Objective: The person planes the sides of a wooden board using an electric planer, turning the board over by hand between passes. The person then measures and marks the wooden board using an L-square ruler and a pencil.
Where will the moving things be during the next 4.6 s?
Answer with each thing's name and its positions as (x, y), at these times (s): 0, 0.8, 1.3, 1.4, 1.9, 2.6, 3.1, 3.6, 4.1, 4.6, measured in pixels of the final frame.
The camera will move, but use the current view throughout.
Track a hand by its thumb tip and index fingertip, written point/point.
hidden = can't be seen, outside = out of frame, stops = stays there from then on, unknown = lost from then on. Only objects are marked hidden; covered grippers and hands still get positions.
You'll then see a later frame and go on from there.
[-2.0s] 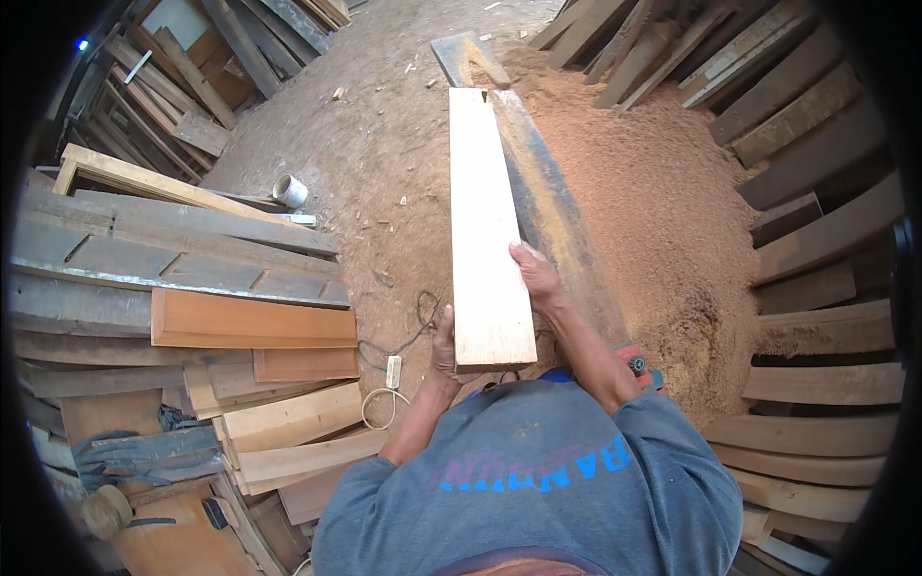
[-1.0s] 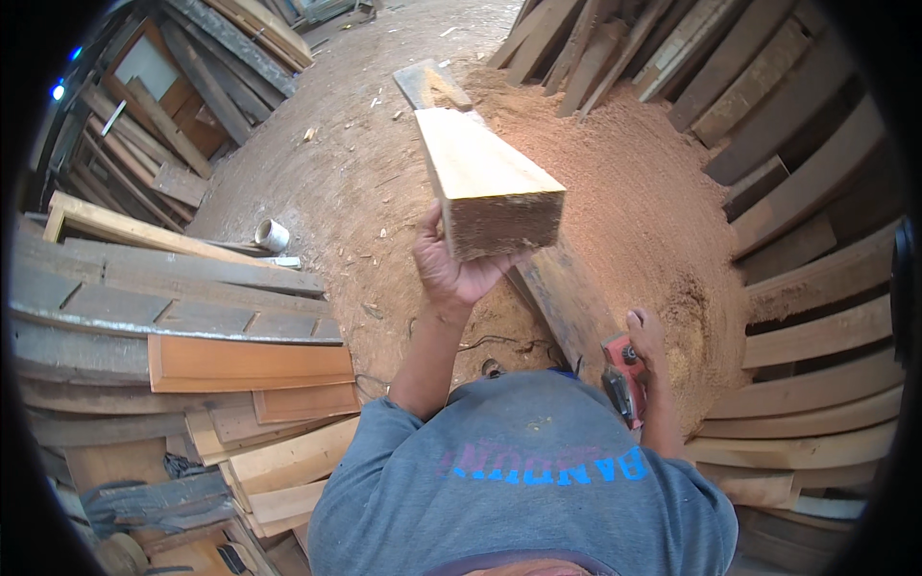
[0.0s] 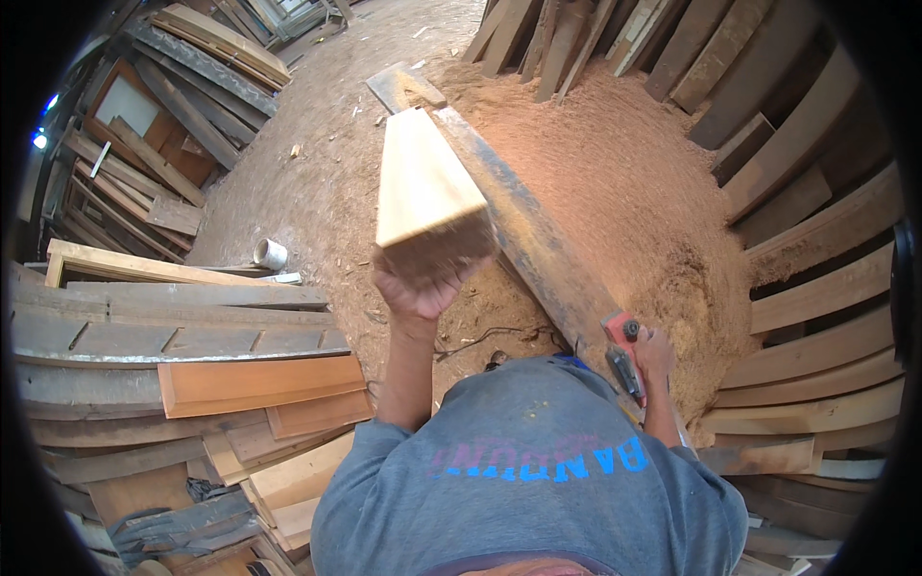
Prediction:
long wooden board with notched end: (426, 187) (459, 234) (474, 224) (476, 225) (496, 232) (492, 235) (484, 233) (442, 239) (435, 239) (444, 240)
metal L-square ruler with black handle: (683, 432) (683, 432) (683, 432) (683, 432) (683, 432) (683, 432) (683, 432) (670, 224) (596, 178) (522, 231)
left hand: (377, 244)/(437, 202) (463, 316)/(486, 305) (503, 308)/(503, 296) (500, 301)/(511, 289) (522, 298)/(525, 289) (520, 304)/(520, 297) (493, 308)/(504, 298) (435, 310)/(476, 295) (427, 317)/(464, 304) (433, 313)/(492, 297)
right hand: (643, 330)/(648, 337) (551, 300)/(544, 304) (533, 294)/(514, 305) (530, 293)/(509, 307) (568, 333)/(568, 343) (641, 434)/(647, 446) (681, 418)/(687, 418) (659, 250)/(672, 261) (593, 216)/(609, 227) (512, 246)/(514, 263)

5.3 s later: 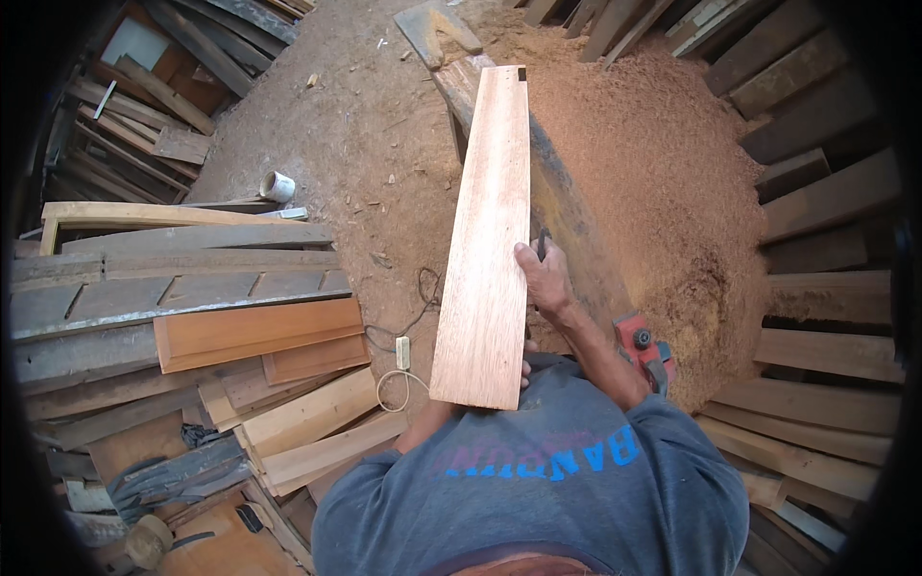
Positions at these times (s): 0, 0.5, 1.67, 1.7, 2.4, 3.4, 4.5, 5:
long wooden board with notched end: (490, 238) (486, 233) (499, 212) (500, 212) (504, 205) (486, 219) (511, 184) (524, 186)
metal L-square ruler with black handle: (543, 242) (574, 195) (586, 222) (588, 222) (593, 273) hidden (604, 249) (613, 255)
left hand: (453, 326)/(506, 328) (453, 307)/(500, 304) (477, 274)/(528, 273) (477, 274)/(529, 270) (475, 275)/(517, 264) (454, 328)/(493, 318) (503, 280)/(508, 272) (522, 282)/(507, 263)
right hand: (517, 245)/(519, 254) (551, 217)/(545, 219) (582, 223)/(576, 220) (583, 224)/(576, 221) (577, 314)/(586, 304) (488, 117)/(515, 125) (590, 310)/(599, 299) (576, 306)/(585, 299)

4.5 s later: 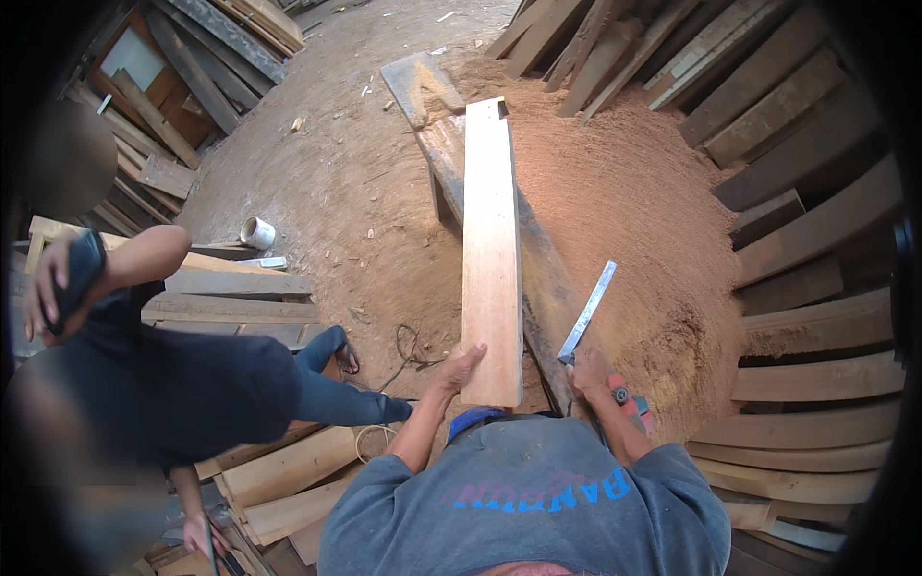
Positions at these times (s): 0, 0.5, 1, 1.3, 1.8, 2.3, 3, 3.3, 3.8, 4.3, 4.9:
metal L-square ruler with black handle: (583, 320) (590, 325) (593, 331) (594, 332) (594, 331) (594, 332) (592, 332) (592, 333) (616, 337) stops
left hand: (483, 345)/(488, 335) (501, 344)/(487, 324) (492, 353)/(484, 355) (493, 350)/(481, 346) (489, 351)/(482, 350) (490, 351)/(486, 352) (492, 353)/(485, 353) (494, 354)/(478, 346) (491, 347)/(471, 315) (620, 370)/(634, 348) (566, 259)/(573, 236)
right hand: (568, 368)/(577, 356) (555, 365)/(563, 358) (560, 363)/(566, 359) (552, 358)/(557, 352) (543, 368)/(548, 359) (541, 372)/(547, 366) (542, 372)/(549, 367) (543, 371)/(548, 365) (549, 402)/(548, 401) (516, 252)/(523, 238) (523, 249)/(519, 224)

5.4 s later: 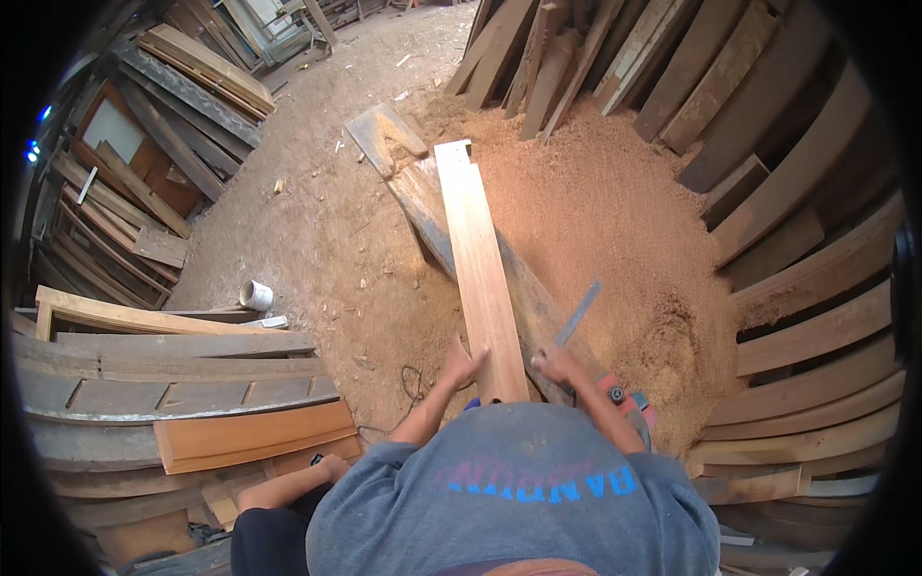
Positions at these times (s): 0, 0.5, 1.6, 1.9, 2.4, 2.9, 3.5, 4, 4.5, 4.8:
left hand: (485, 349)/(459, 334) (496, 349)/(495, 348) (486, 354)/(483, 341) (487, 359)/(484, 346) (485, 360)/(483, 343) stops
right hand: (532, 361)/(539, 357) (529, 373)/(537, 367) (549, 390)/(557, 386) stops

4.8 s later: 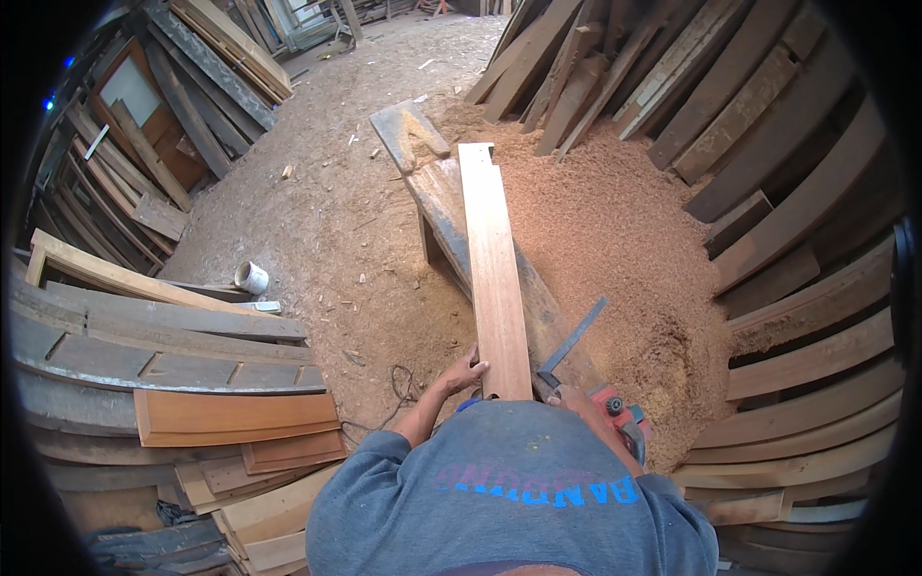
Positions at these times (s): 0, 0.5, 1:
left hand: (488, 364)/(480, 343) (488, 360)/(490, 364) (484, 360)/(488, 368)

